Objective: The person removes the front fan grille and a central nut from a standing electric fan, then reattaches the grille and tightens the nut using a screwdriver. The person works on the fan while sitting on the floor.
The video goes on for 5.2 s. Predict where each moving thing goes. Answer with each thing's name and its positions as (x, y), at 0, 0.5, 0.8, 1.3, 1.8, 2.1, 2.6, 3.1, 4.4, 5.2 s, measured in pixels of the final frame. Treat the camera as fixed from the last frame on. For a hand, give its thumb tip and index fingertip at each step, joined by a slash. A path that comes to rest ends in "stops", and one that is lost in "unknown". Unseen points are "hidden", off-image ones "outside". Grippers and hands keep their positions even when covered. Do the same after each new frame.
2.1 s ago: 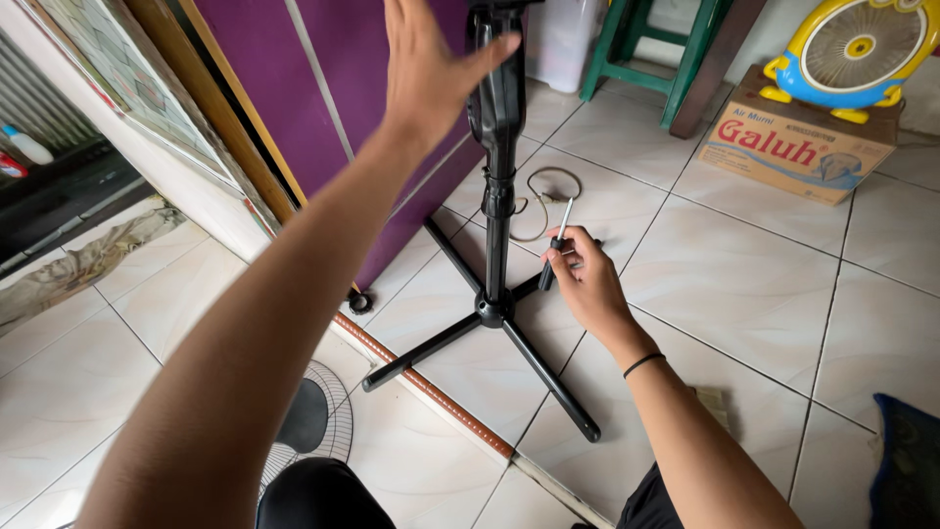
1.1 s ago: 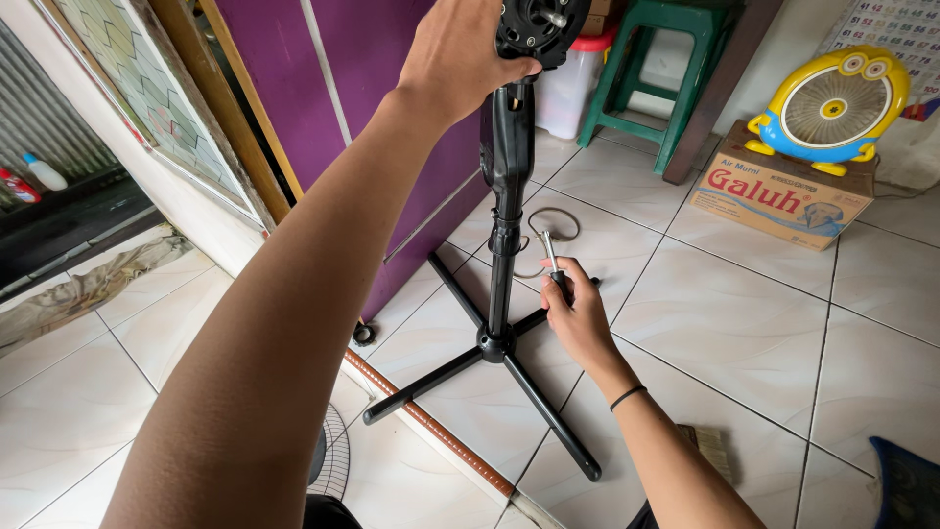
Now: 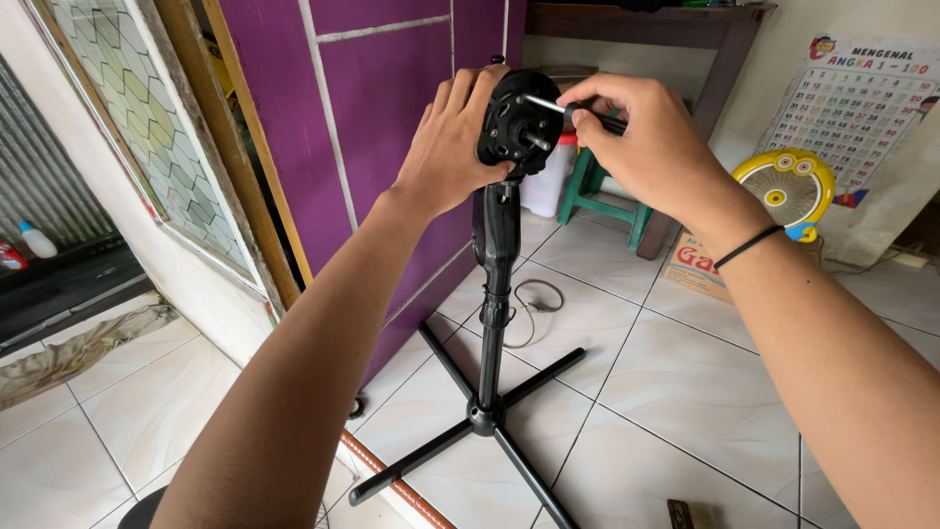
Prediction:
left hand: (504, 174)/(503, 73) (516, 168)/(510, 66) (514, 165)/(509, 66) (513, 166)/(501, 68) (513, 164)/(499, 68) (516, 163)/(498, 66) (517, 158)/(494, 63) (517, 155)/(496, 61) (516, 154)/(491, 60) (522, 162)/(506, 72)
right hand: (576, 117)/(564, 102) (579, 119)/(567, 108) (576, 122)/(567, 111) (588, 76)/(578, 88) (584, 82)/(592, 133) (582, 91)/(613, 139) (579, 94)/(586, 133) (566, 91)/(602, 140) (576, 99)/(599, 95) (596, 101)/(611, 107)

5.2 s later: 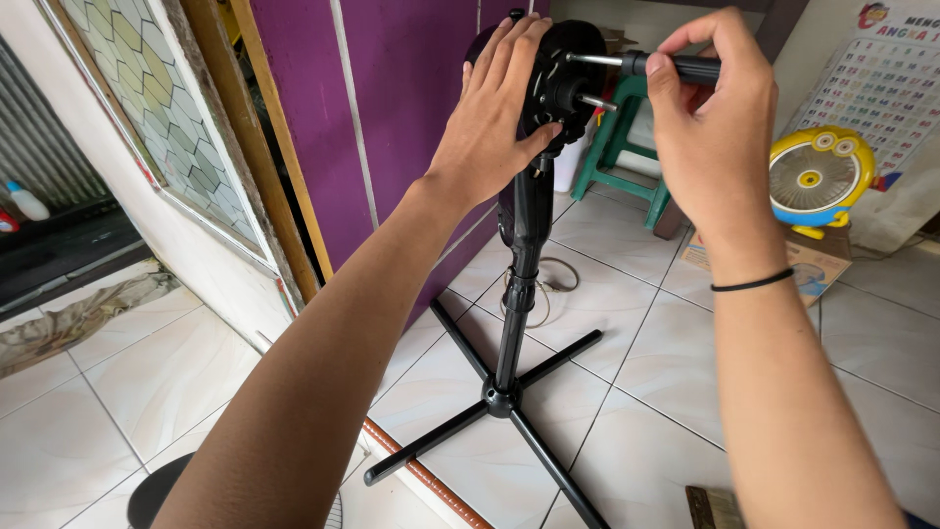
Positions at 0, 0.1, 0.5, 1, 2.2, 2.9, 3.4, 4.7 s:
black-handled screwdriver: (640, 63) (635, 72) (629, 78) (630, 79) (628, 83) (625, 82) (625, 84) (631, 78)
left hand: (555, 128)/(545, 20) (556, 129)/(545, 20) (552, 127)/(546, 15) (551, 125)/(548, 17) (549, 126)/(564, 48) (547, 127)/(564, 39) (547, 130)/(556, 27) (547, 133)/(538, 22)
right hand: (656, 56)/(673, 64) (666, 47)/(666, 66) (657, 60)/(648, 77) (644, 71)/(647, 67) (643, 79)/(651, 91) (639, 82)/(644, 88) (643, 71)/(648, 88) (637, 81)/(649, 89)

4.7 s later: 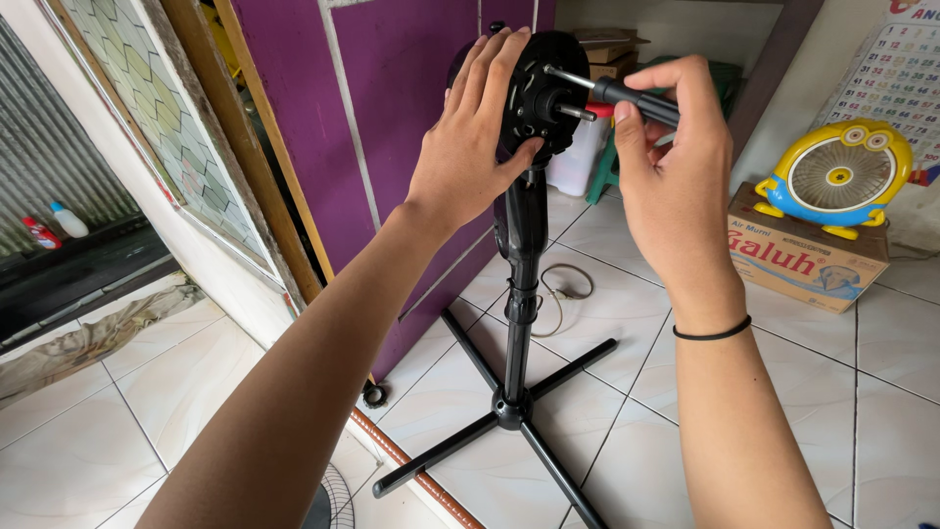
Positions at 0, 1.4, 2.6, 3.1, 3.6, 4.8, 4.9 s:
right hand: (618, 96)/(634, 103) (630, 94)/(624, 82) (622, 96)/(623, 78) (619, 108)/(625, 82) (620, 101)/(621, 87) (621, 85)/(638, 104) (612, 81)/(635, 95)

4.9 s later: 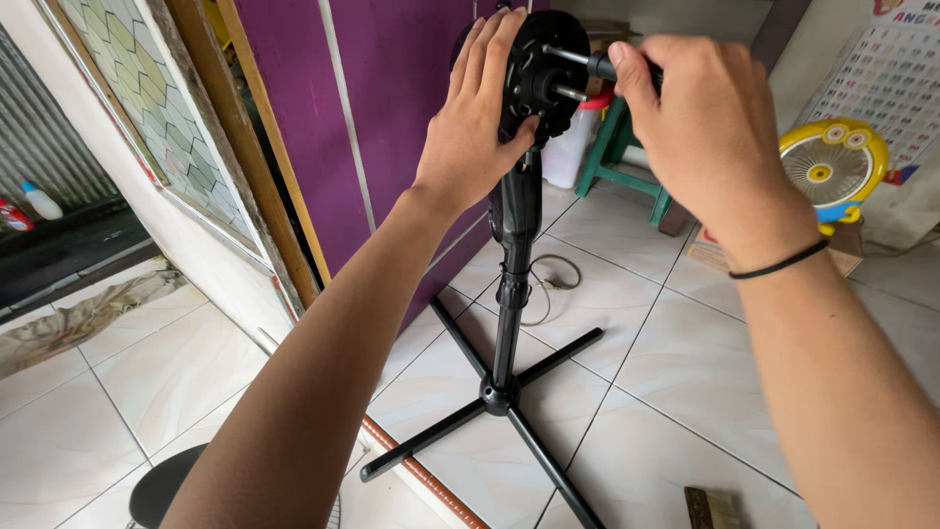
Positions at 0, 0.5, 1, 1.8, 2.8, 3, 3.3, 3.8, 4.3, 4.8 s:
black-handled screwdriver: (602, 66) (602, 42) (603, 64) (607, 46) (605, 54) stops
right hand: (615, 62)/(635, 77) (611, 50)/(623, 34) (615, 57)/(631, 68) (613, 54)/(623, 30) (613, 66)/(620, 54) (624, 53)/(641, 69) (622, 50)/(635, 60) (608, 52)/(623, 50) (613, 60)/(627, 61) (612, 61)/(622, 54)

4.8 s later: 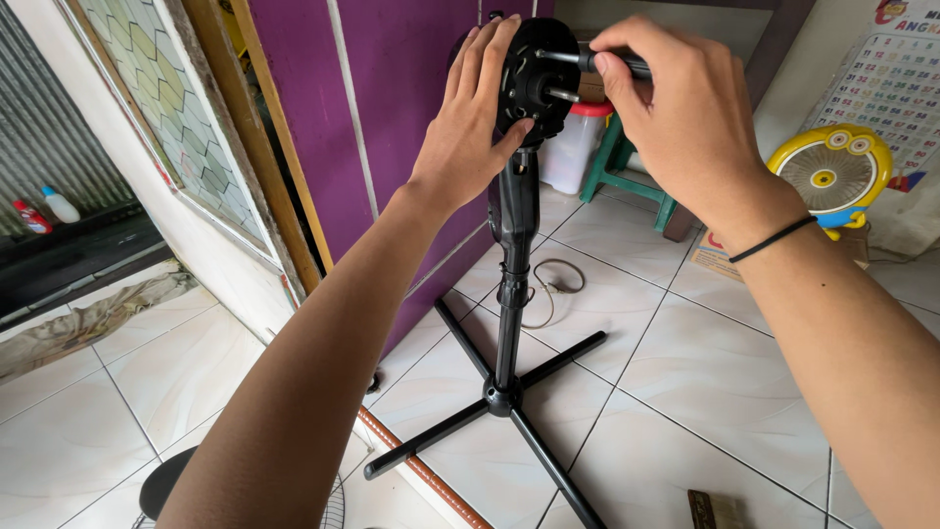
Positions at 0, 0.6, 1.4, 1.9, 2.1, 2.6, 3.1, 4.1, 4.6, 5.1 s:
black-handled screwdriver: (592, 62) (587, 66) (586, 65) (594, 56) (597, 57) (596, 62) (600, 64) (590, 80) (590, 83) (592, 93)
left hand: (527, 125)/(512, 21) (527, 125)/(536, 45) (530, 125)/(514, 15) (529, 126)/(512, 21) (530, 124)/(512, 18) (527, 126)/(513, 22) (525, 127)/(511, 19) (532, 129)/(514, 23) stops
right hand: (601, 68)/(611, 62) (598, 49)/(601, 52) (596, 58)/(600, 61) (600, 43)/(607, 35) (601, 50)/(607, 43) (605, 64)/(611, 64) (605, 65)/(612, 56) (603, 78)/(601, 67) (604, 81)/(601, 76) (600, 93)/(602, 76)

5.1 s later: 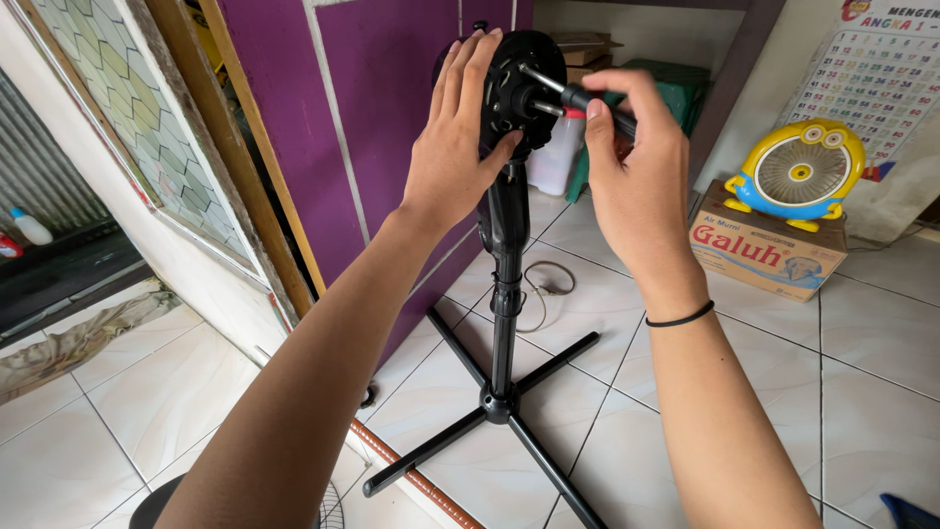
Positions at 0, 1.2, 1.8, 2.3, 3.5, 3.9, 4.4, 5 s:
left hand: (515, 137)/(494, 33) (502, 135)/(483, 33) (509, 129)/(485, 32) (505, 130)/(484, 34) (492, 132)/(481, 33) stops

